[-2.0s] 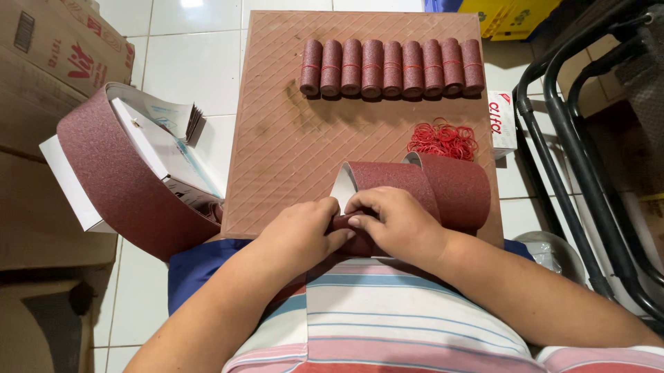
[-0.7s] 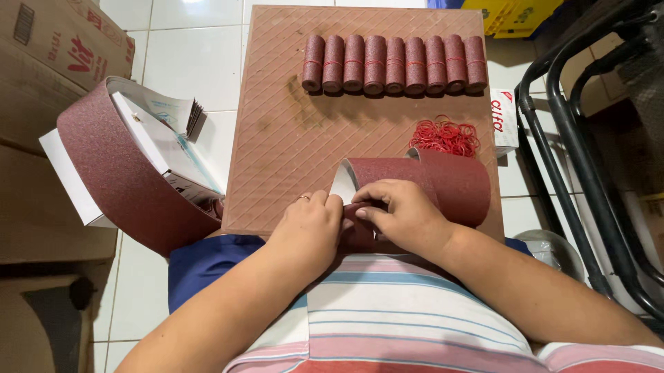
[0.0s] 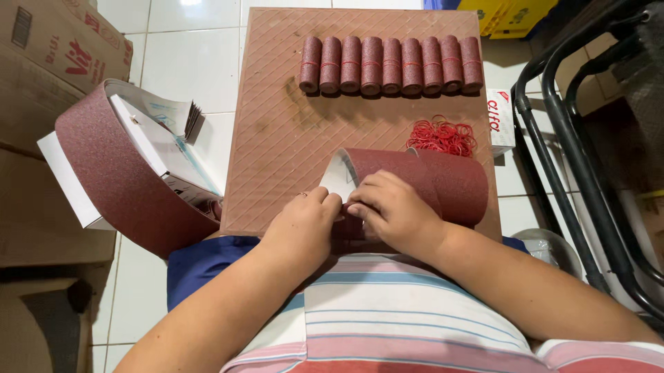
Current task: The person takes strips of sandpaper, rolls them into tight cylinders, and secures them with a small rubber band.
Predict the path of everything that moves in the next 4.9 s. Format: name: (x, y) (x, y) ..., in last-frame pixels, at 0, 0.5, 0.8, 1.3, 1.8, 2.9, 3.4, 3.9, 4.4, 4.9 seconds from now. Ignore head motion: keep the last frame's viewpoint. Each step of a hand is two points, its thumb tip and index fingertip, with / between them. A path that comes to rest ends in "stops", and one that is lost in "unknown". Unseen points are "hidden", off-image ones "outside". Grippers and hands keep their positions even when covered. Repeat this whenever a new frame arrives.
maroon sandpaper strip: (413, 178) (399, 193) (396, 186) (339, 44) (337, 50) (365, 55) (371, 67) (374, 80) (379, 111) (387, 120)
left hand: (325, 225)/(330, 220) (325, 212)/(313, 216) (306, 203)/(296, 210) (277, 203)/(265, 213) (306, 208)/(300, 215) (319, 188)/(311, 197) (329, 198)/(321, 202) (330, 198)/(321, 204) (332, 202)/(326, 199) (333, 205)/(327, 202)
right hand: (350, 215)/(354, 209) (463, 226)/(477, 190) (445, 219)/(444, 207) outside unknown

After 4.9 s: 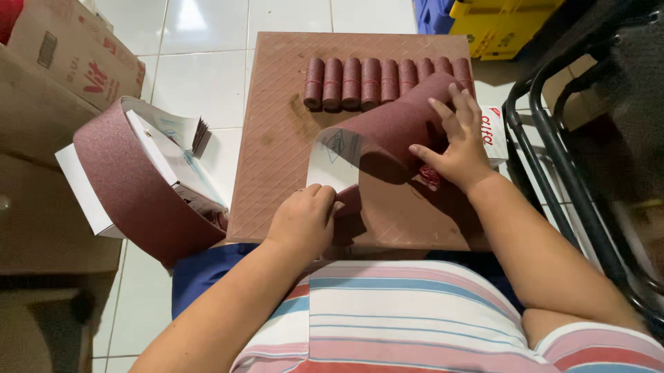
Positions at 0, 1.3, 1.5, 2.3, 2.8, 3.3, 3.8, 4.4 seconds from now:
left hand: (336, 212)/(331, 210) (346, 219)/(341, 219) (354, 222)/(345, 222) (339, 239)/(335, 232) (331, 235)/(331, 229) (330, 236)/(332, 231) (334, 237)/(334, 230) (337, 234)/(337, 224)
right hand: (411, 156)/(430, 111) (353, 230)/(348, 203) (356, 231)/(356, 208) (351, 235)/(354, 221) (348, 227)/(353, 222) (349, 230)/(353, 221) (350, 225)/(352, 225) (345, 228)/(347, 222)

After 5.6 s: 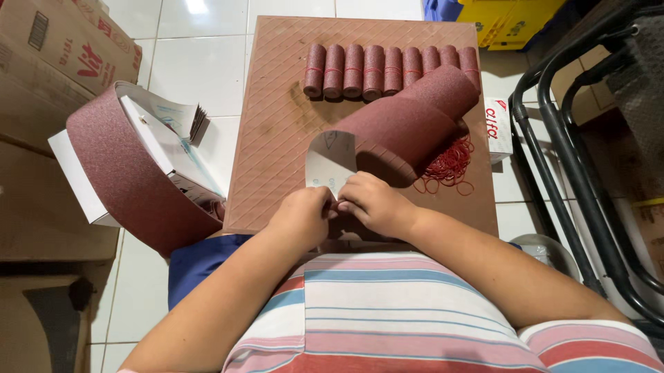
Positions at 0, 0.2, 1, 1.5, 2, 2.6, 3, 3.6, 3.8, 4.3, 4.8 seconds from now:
left hand: (331, 222)/(327, 215) (325, 211)/(324, 203) (335, 205)/(326, 202) (326, 218)/(328, 209) (322, 211)/(325, 206) (324, 207)/(325, 199) (336, 197)/(324, 193) (335, 204)/(323, 203) (333, 213)/(322, 208) (317, 216)/(322, 210) (314, 207)/(319, 204)
right hand: (338, 212)/(344, 204) (337, 214)/(346, 174) (340, 208)/(344, 184) (342, 213)/(352, 203) (340, 213)/(346, 195) (340, 204)/(339, 188) (343, 192)/(349, 162) (339, 216)/(333, 188) (333, 212)/(336, 196) (338, 207)/(336, 198) (334, 203)/(343, 199)

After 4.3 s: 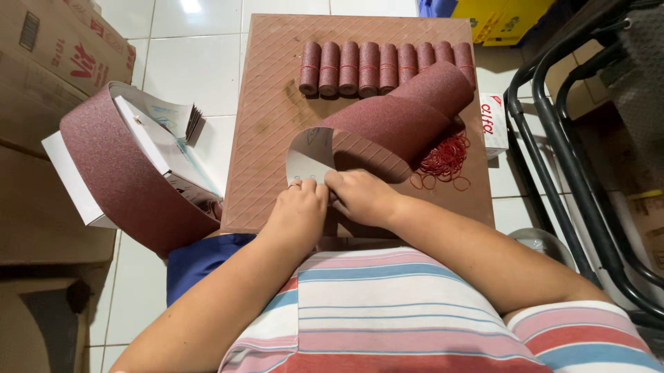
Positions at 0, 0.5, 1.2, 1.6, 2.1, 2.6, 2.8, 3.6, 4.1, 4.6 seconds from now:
left hand: (315, 212)/(319, 207) (311, 203)/(316, 200) (312, 202)/(315, 200) (319, 205)/(318, 199) (316, 197)/(315, 197) (318, 208)/(318, 195) (316, 202)/(317, 198) (316, 201)/(318, 199) (318, 193)/(319, 196) (314, 191)/(310, 196)
right hand: (336, 204)/(333, 194) (331, 199)/(340, 195) (327, 205)/(332, 192) (342, 193)/(336, 189) (336, 193)/(332, 185) (340, 194)/(338, 188) (340, 200)/(337, 185) (338, 210)/(335, 184) (342, 192)/(335, 186) (341, 211)/(340, 160)

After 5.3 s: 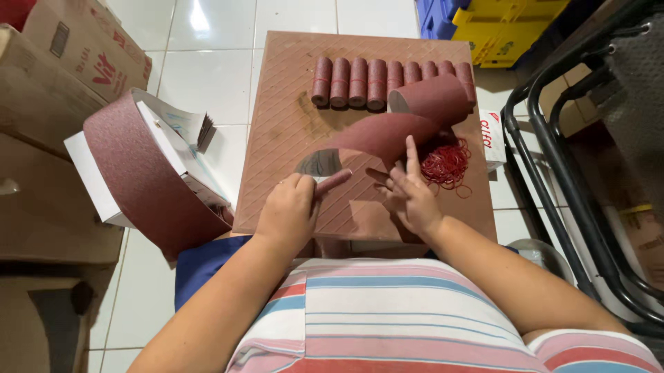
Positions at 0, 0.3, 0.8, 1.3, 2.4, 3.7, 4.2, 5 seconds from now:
maroon sandpaper strip: (382, 133) (366, 112) (318, 95) (359, 120) (364, 144) (366, 143) (370, 147) (357, 137)
left hand: (319, 203)/(308, 201) (317, 207)/(306, 207) (361, 234)/(355, 229) (357, 201)/(341, 201) (351, 209)/(338, 210) (343, 228)/(330, 211) (340, 209)/(330, 205) (332, 209)/(322, 202)
right hand: (395, 181)/(411, 149) (380, 170)/(392, 125) (295, 145)/(288, 124) (331, 141)/(322, 149) (357, 199)/(351, 173) (339, 211)/(348, 200) (339, 208)/(337, 187) (328, 198)/(331, 182)

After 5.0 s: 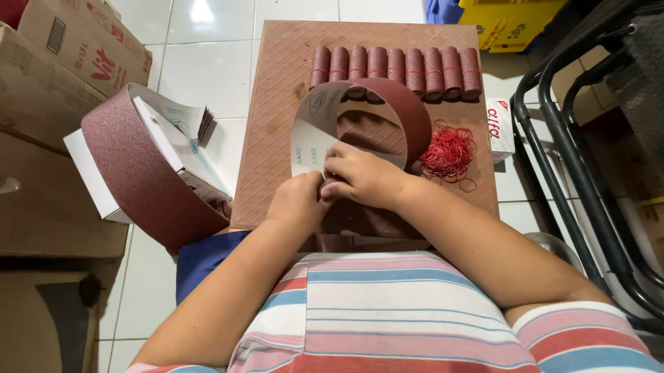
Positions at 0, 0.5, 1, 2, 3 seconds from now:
maroon sandpaper strip: (353, 130) (352, 133) (346, 132) (337, 133) (330, 133)
right hand: (323, 193)/(326, 177) (332, 199)/(330, 176) (340, 198)/(340, 186) (336, 183)/(334, 181) (334, 192)/(334, 178)

